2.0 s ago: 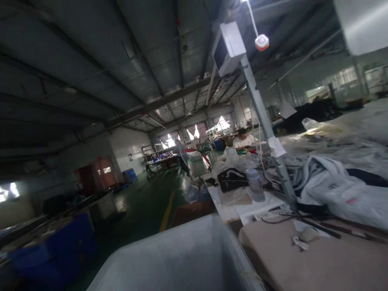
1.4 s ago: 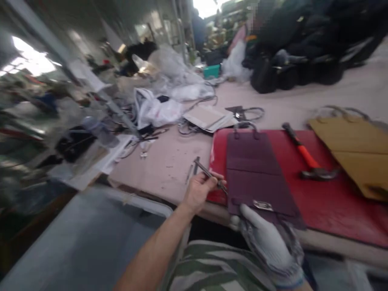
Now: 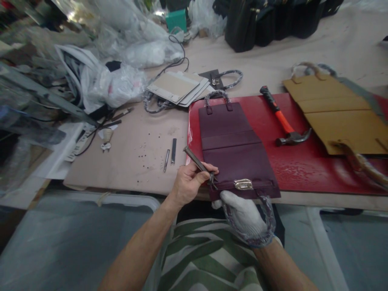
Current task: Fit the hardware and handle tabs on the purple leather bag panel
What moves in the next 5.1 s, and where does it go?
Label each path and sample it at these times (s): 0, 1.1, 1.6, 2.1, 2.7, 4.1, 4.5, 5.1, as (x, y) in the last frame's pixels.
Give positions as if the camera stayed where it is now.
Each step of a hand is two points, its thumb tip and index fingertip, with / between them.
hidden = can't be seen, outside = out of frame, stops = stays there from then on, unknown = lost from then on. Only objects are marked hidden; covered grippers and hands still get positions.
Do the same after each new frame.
orange-handled claw hammer: (283, 120) (283, 120) (283, 120) (283, 120) (293, 114) (316, 211) (334, 217) (305, 185)
two-pronged metal punch: (199, 163) (199, 168) (203, 157) (217, 170) (210, 172) (215, 169) (218, 170) (220, 169)
left hand: (210, 172)/(213, 169) (211, 176)/(213, 173) (210, 166)/(213, 163) (216, 176)/(219, 172) (214, 176)/(218, 174) (216, 176)/(219, 172) (217, 177)/(221, 173) (217, 176)/(220, 176)
right hand: (222, 190)/(221, 180) (222, 190)/(222, 190) (217, 184)/(219, 191) (237, 211)/(236, 222) (292, 130)/(283, 116) (293, 205)/(300, 205) (297, 207)/(300, 210) unknown

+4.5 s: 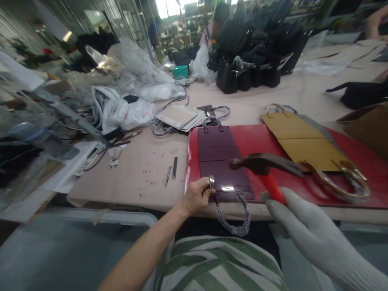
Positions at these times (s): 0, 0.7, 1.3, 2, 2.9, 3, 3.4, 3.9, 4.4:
orange-handled claw hammer: (279, 200) (275, 191) (273, 187) (277, 194) stops
two-pronged metal punch: (212, 183) (214, 182) (209, 184) (199, 170) (222, 171) stops
left hand: (212, 189)/(215, 186) (212, 189)/(214, 188) (210, 189)/(214, 185) (209, 175)/(209, 175) (232, 179)/(231, 180) (231, 178)/(230, 180) (228, 178)/(227, 179) (230, 181)/(230, 181) (231, 179)/(231, 179)

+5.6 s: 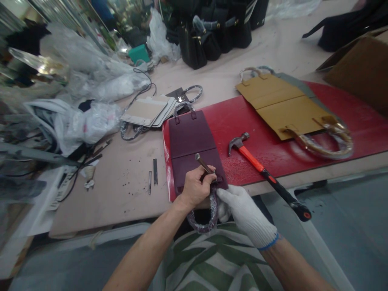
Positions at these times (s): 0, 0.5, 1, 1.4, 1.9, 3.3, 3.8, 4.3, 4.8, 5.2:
orange-handled claw hammer: (263, 171) (263, 171) (273, 172) (351, 186) (271, 199) (252, 161) stops
two-pronged metal punch: (205, 165) (217, 176) (220, 175) (221, 175) (219, 175) (134, 162) (142, 174) stops
left hand: (212, 174)/(215, 171) (219, 182)/(221, 178) (220, 182)/(222, 181) (220, 181)/(221, 183) (220, 182)/(220, 182) (143, 166)/(143, 172) (157, 181)/(158, 177) (180, 194)/(185, 192) (179, 202)/(187, 191) (188, 196)/(195, 183)
right hand: (215, 190)/(217, 199) (239, 195)/(237, 198) (278, 179)/(273, 174) (310, 199)/(289, 184) (284, 210)/(291, 210) (222, 180)/(215, 173) (216, 183)/(212, 181) (218, 186)/(212, 188) (216, 199)/(208, 185) (215, 186)/(211, 169)

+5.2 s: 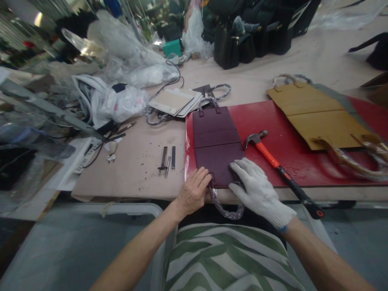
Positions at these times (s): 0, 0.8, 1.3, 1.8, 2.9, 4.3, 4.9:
flat steel chisel: (173, 158) (173, 158) (176, 153) (180, 156) (208, 168) (219, 170) (214, 169)
left hand: (203, 186)/(212, 176) (164, 157)/(163, 157) (175, 159)/(173, 161) (186, 157)/(181, 156) (212, 170)/(213, 167) (218, 172)/(222, 169) (216, 171)/(220, 169)

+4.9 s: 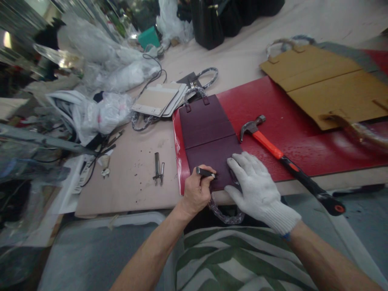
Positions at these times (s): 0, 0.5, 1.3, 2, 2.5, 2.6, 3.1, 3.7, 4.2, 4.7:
flat steel chisel: (206, 173) (203, 171) (200, 171) (205, 171) (203, 172) (203, 171) (207, 169) (212, 166) (188, 169) (198, 171)
left hand: (209, 175)/(213, 172) (207, 173)/(209, 171) (205, 174)/(206, 170) (209, 175)/(213, 172) (207, 173)/(210, 171) (207, 173)/(209, 171) (211, 172)/(213, 169) (215, 171)/(218, 169) (196, 169)/(194, 168) (204, 173)/(205, 171)

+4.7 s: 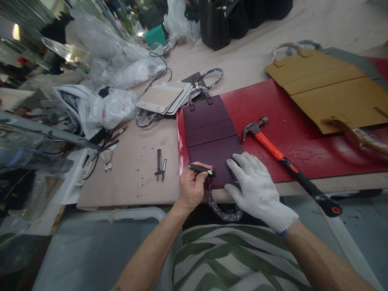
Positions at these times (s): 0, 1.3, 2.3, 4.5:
purple leather bag panel: (212, 141) (212, 141) (212, 141) (215, 151)
flat steel chisel: (200, 169) (210, 171) (206, 166) (197, 175)
left hand: (206, 170)/(207, 169) (212, 173)/(216, 171) (209, 169)/(212, 168) (206, 177)/(203, 175)
right hand: (230, 182)/(229, 162) (230, 182)/(230, 162) (243, 176)/(241, 161) (218, 195)/(218, 209)

